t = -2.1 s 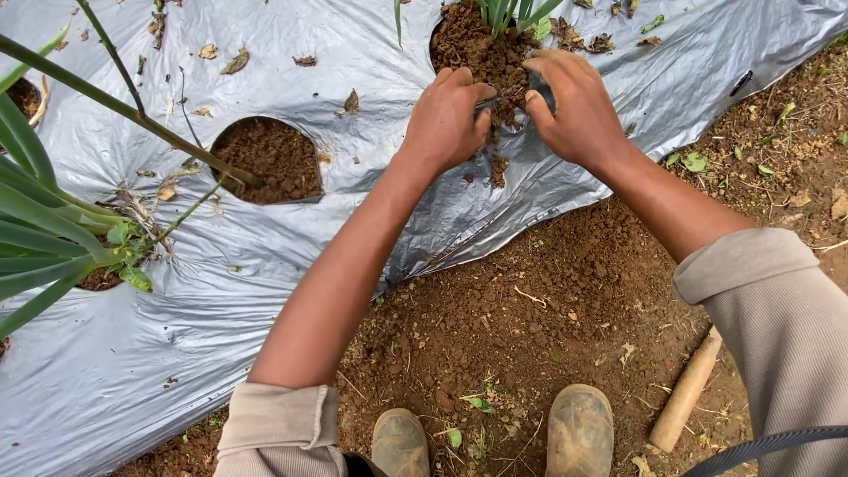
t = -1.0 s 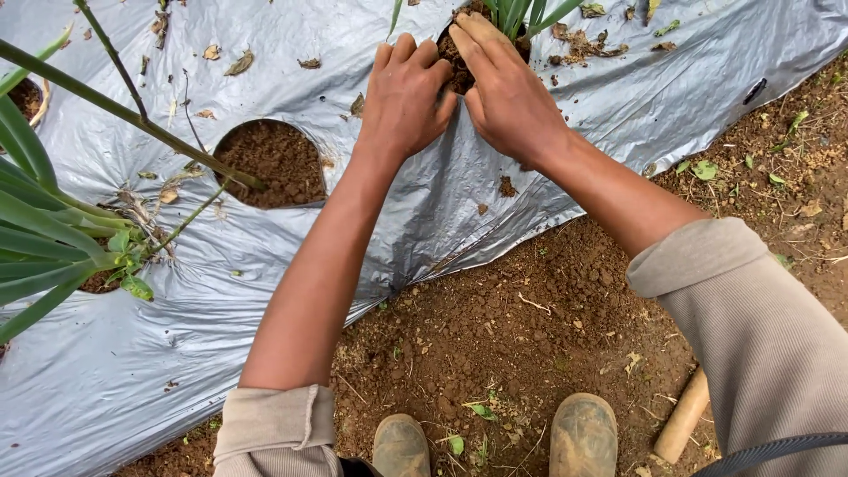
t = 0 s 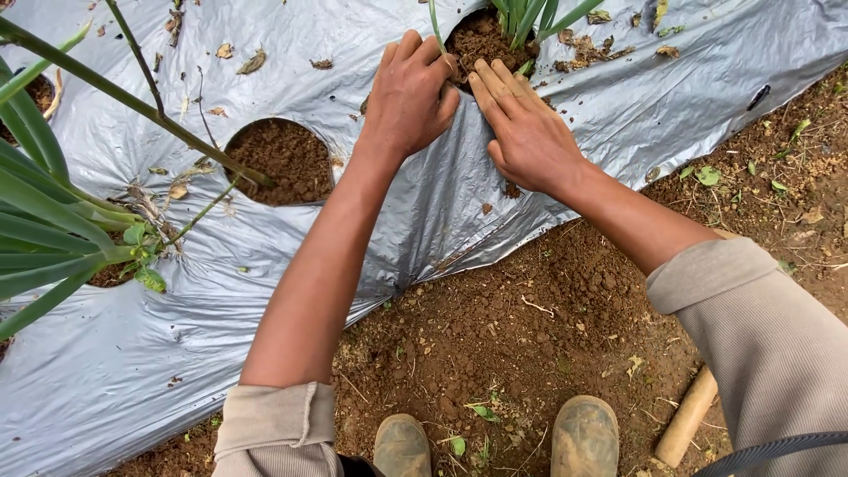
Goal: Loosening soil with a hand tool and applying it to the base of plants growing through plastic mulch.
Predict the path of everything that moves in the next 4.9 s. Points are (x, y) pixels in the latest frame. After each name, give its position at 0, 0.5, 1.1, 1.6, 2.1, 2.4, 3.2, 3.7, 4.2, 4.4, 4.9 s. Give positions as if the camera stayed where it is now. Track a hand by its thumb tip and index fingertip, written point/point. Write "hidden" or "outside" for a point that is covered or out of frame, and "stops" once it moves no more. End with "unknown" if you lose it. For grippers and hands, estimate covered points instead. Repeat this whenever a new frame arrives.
left hand: (447, 85)/(444, 77) (450, 84)/(447, 87) (463, 96)/(464, 32) (488, 108)/(479, 48) (492, 111)/(488, 53) (493, 120)/(492, 63) (507, 130)/(504, 68) (506, 130)/(506, 72) (477, 98)/(461, 51) (461, 84)/(446, 66) (439, 82)/(441, 73)
right hand: (492, 140)/(471, 75) (490, 125)/(484, 56) (528, 116)/(519, 54) (514, 111)/(516, 58) (523, 103)/(523, 58) (548, 92)/(553, 36) (553, 93)/(542, 50) (561, 98)/(552, 83) (522, 113)/(509, 67) (476, 124)/(470, 68) (463, 91)/(451, 39)

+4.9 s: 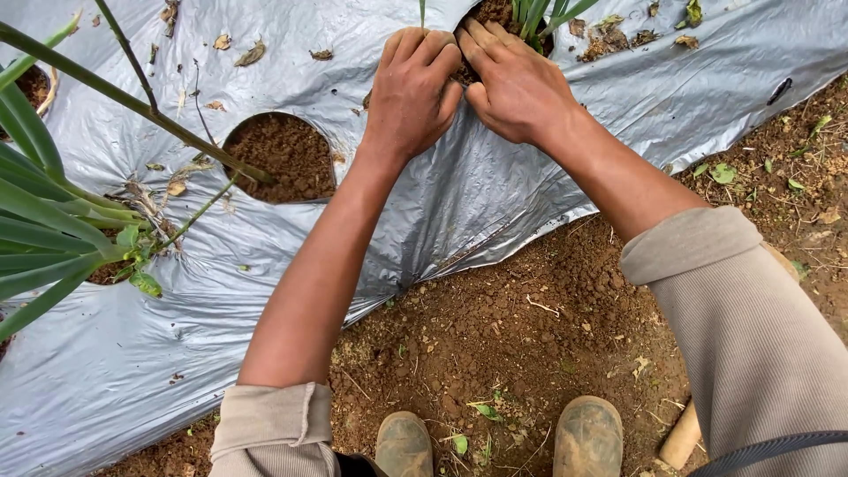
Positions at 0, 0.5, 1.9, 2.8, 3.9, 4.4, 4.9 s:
small green leaf: (545, 55) (545, 55) (545, 55) (550, 90) (546, 247) stops
left hand: (448, 77)/(450, 67) (442, 85)/(454, 64) (497, 122)/(509, 62) (494, 120)/(510, 61) (512, 114)/(510, 101) (513, 129)/(517, 94) (524, 137)/(523, 105)
right hand: (472, 85)/(460, 30) (470, 55)/(468, 10) (568, 32)/(563, 44) (593, 61)/(547, 72) (573, 99)/(557, 71) (569, 102)/(552, 64) (561, 100)/(541, 63)

